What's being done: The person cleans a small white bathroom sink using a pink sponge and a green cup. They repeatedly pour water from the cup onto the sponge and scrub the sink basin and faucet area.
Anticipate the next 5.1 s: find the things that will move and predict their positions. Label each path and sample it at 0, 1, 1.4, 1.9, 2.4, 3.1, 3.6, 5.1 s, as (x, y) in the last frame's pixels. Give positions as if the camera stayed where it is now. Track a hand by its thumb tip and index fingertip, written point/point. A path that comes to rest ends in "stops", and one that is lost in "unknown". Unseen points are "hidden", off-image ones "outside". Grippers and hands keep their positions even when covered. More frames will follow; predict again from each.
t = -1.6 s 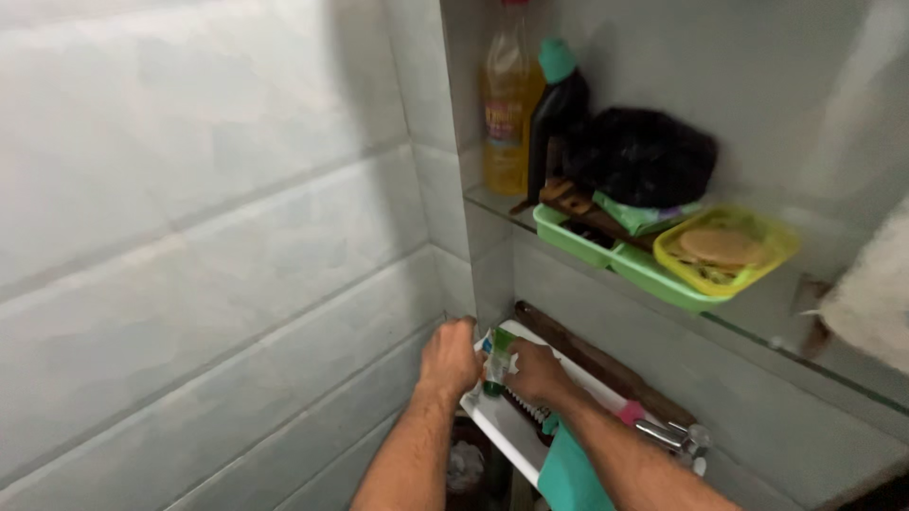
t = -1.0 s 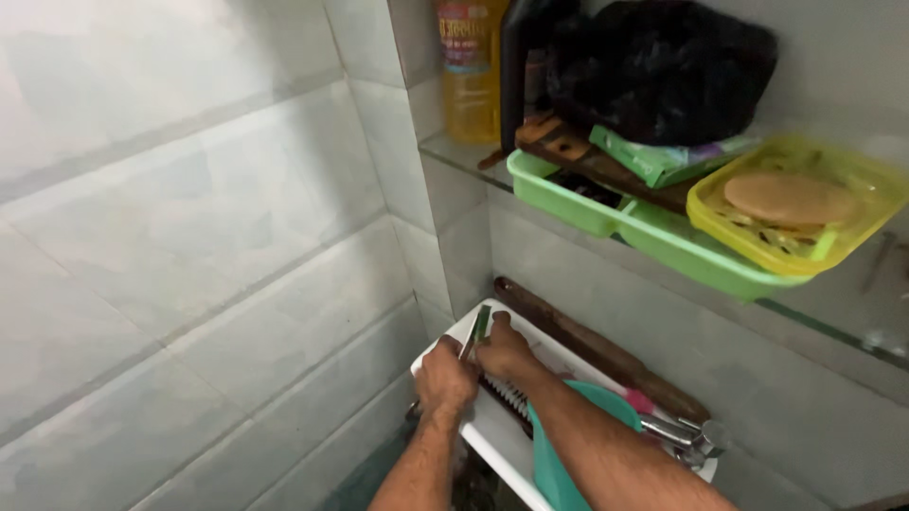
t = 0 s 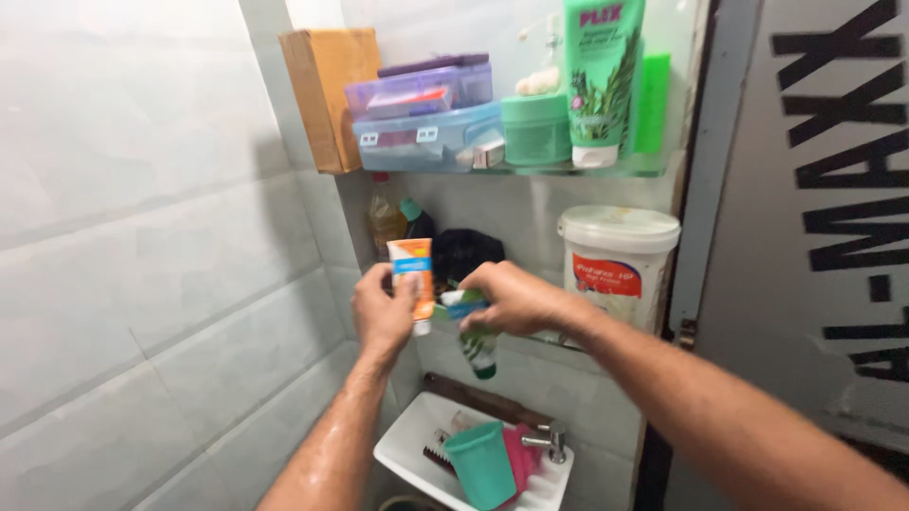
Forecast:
orange and white tube: (412, 281) (506, 298) (482, 288) (343, 270) (404, 258) (536, 273) (531, 300) (518, 288)
green and white face wash tube: (474, 335) (545, 309) (539, 305) (515, 267) (499, 235) (638, 241) (571, 295) (537, 307)
left hand: (413, 275)/(408, 278) (503, 287)/(500, 275) (476, 278)/(471, 267) (332, 260)/(325, 254) (398, 236)/(402, 236) (533, 252)/(533, 251) (540, 289)/(523, 285) (522, 295)/(514, 274)
right hand: (466, 331)/(466, 309) (556, 293)/(557, 281) (557, 278)/(549, 275) (523, 236)/(524, 235) (503, 199)/(499, 193) (662, 197)/(654, 199) (588, 260)/(584, 250) (548, 277)/(547, 275)

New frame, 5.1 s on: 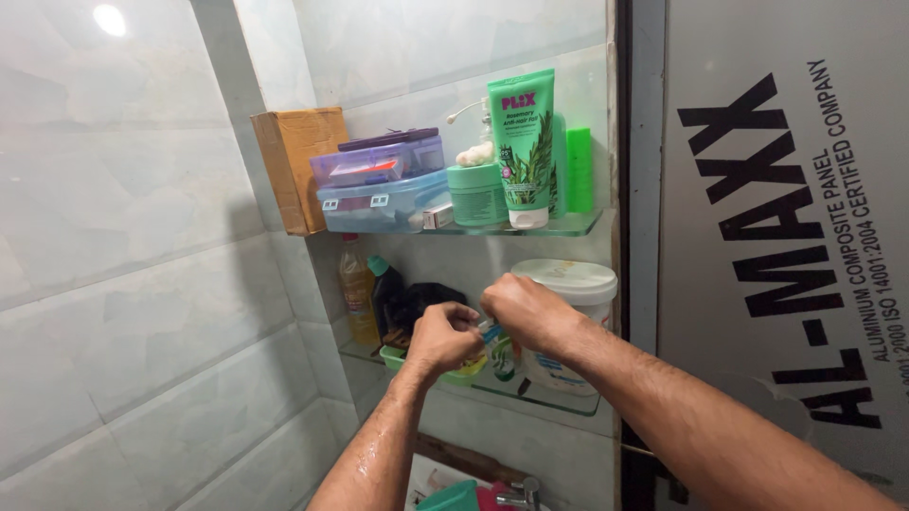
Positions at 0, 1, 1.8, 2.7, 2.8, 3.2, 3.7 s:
orange and white tube: (483, 332) (491, 324) hidden (511, 305) stops
green plastic cup: (450, 500) (450, 500) (450, 500) (450, 500) outside (409, 488) (370, 457)
pink sponge: (491, 498) (491, 498) (491, 498) (491, 498) (491, 498) outside outside
left hand: (479, 340)/(473, 319) (502, 351)/(483, 335) (496, 336)/(469, 342) (422, 464)/(407, 443) outside/(430, 478) (398, 507)/(390, 489) (370, 482)/(368, 475)
right hand: (502, 322)/(501, 321) (535, 285)/(519, 279) (523, 298)/(506, 288) (463, 462)/(451, 454) (476, 479)/(456, 462) outside/(440, 460) outside/(466, 510)

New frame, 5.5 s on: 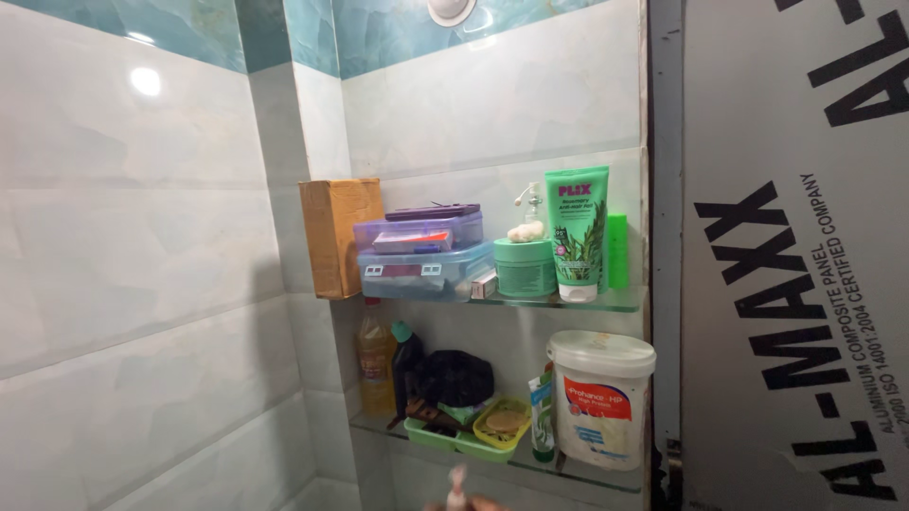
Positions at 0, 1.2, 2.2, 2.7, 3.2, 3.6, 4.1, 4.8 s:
pump bottle of red soap: (457, 491) (645, 260) (618, 259) (618, 254) (621, 252) (620, 252) (627, 249) (629, 251)
left hand: outside/(439, 481) (640, 263)/(604, 243) (651, 294)/(608, 278) (649, 304)/(606, 280) (615, 319)/(581, 284) (598, 320)/(565, 295) (601, 319)/(568, 301) (613, 316)/(583, 302)
right hand: outside/(444, 485) (654, 296)/(635, 267) (649, 282)/(635, 268) (651, 274)/(639, 264) (639, 271)/(640, 253) (624, 284)/(639, 255) (624, 284)/(628, 258) (625, 272)/(647, 261)

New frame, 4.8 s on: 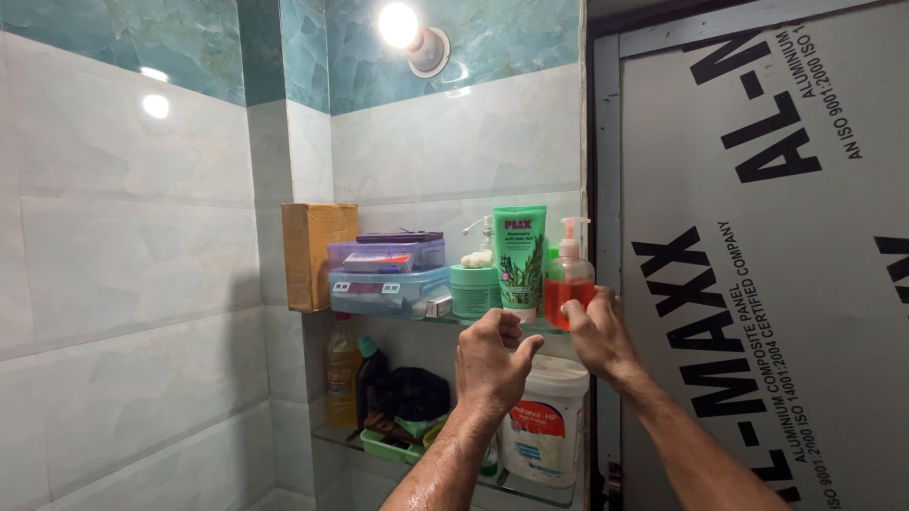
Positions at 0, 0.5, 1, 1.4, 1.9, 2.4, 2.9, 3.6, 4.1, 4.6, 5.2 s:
pump bottle of red soap: (570, 285) (554, 288) (548, 280) (547, 283) (541, 292) (541, 292) (541, 292) (541, 292) hidden hidden hidden
left hand: (541, 341)/(518, 327) (550, 329)/(527, 315) (544, 326)/(527, 317) (550, 361)/(528, 318) (482, 387)/(456, 328) (402, 415)/(375, 362) (382, 432)/(354, 398) outside outside outside outside
right hand: (564, 304)/(588, 296) (552, 307)/(573, 306) (547, 317)/(573, 309) (545, 322)/(573, 309) (523, 324)/(550, 305) (413, 376)/(436, 354) (422, 449)/(435, 430) outside outside outside outside

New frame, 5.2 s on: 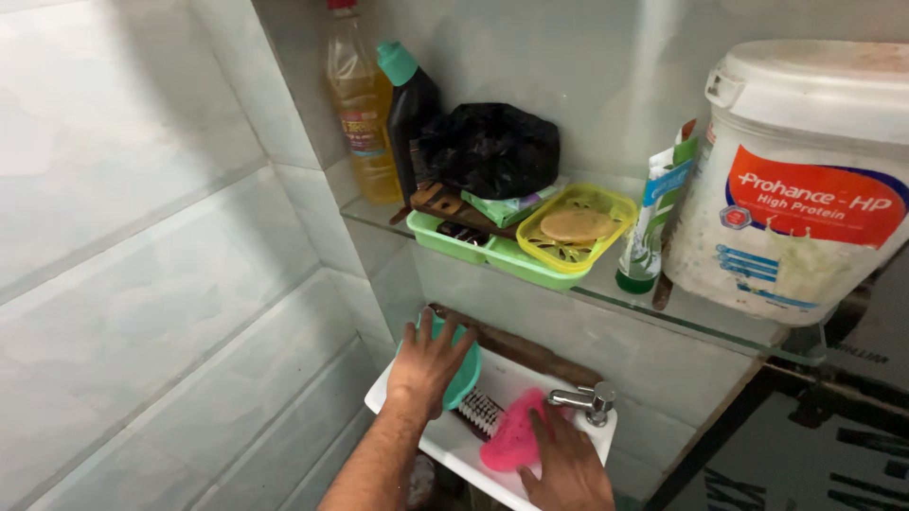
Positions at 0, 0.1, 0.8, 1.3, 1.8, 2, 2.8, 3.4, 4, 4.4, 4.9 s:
green plastic cup: (454, 362) (464, 359) (476, 375) (410, 381) (495, 409) (518, 422) (472, 420) stops
wooden scrub brush with white bristles: (479, 414) (479, 414) (479, 414) (479, 414) (479, 414) (479, 414) (463, 375) (410, 379) (419, 345) (406, 281) (537, 163)
left hand: (428, 395)/(471, 323) (447, 401)/(463, 321) (465, 419)/(467, 396) (409, 413)/(403, 390) (473, 425)/(476, 408) (487, 443)/(495, 426) (460, 404)/(470, 368) (391, 408)/(381, 353) (361, 419)/(357, 324) (358, 375)/(357, 250) (595, 222)/(440, 186)
right hand: (522, 472)/(534, 406) (523, 470)/(535, 404) (524, 428)/(535, 366) (525, 445)/(542, 380) (513, 476)/(552, 393) (512, 483)/(559, 391) (512, 464)/(560, 377) (526, 478)/(560, 394) (442, 417)/(482, 334) (429, 411)/(435, 295) (592, 378)/(604, 297)

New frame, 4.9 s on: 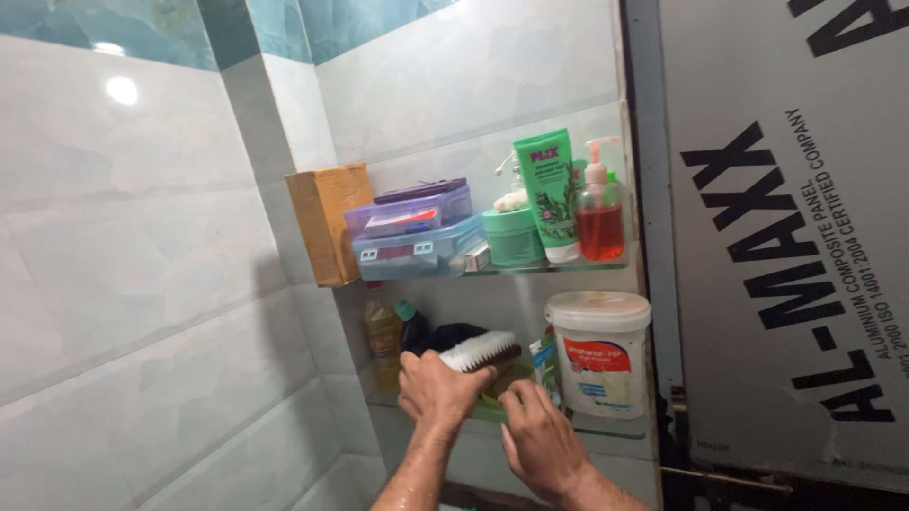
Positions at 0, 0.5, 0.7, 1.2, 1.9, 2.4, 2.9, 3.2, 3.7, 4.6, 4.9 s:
wooden scrub brush with white bristles: (480, 353) (504, 361) (502, 363) (498, 369) (498, 369) (498, 369) (498, 369) (498, 369) hidden hidden hidden
left hand: (493, 370)/(442, 365) (522, 375)/(457, 367) (521, 379)/(463, 366) (468, 389)/(433, 389) outside outside outside outside outside outside outside
right hand: (506, 433)/(504, 398) (523, 459)/(507, 405) (538, 466)/(513, 431) outside/(556, 505) outside outside outside outside outside outside outside

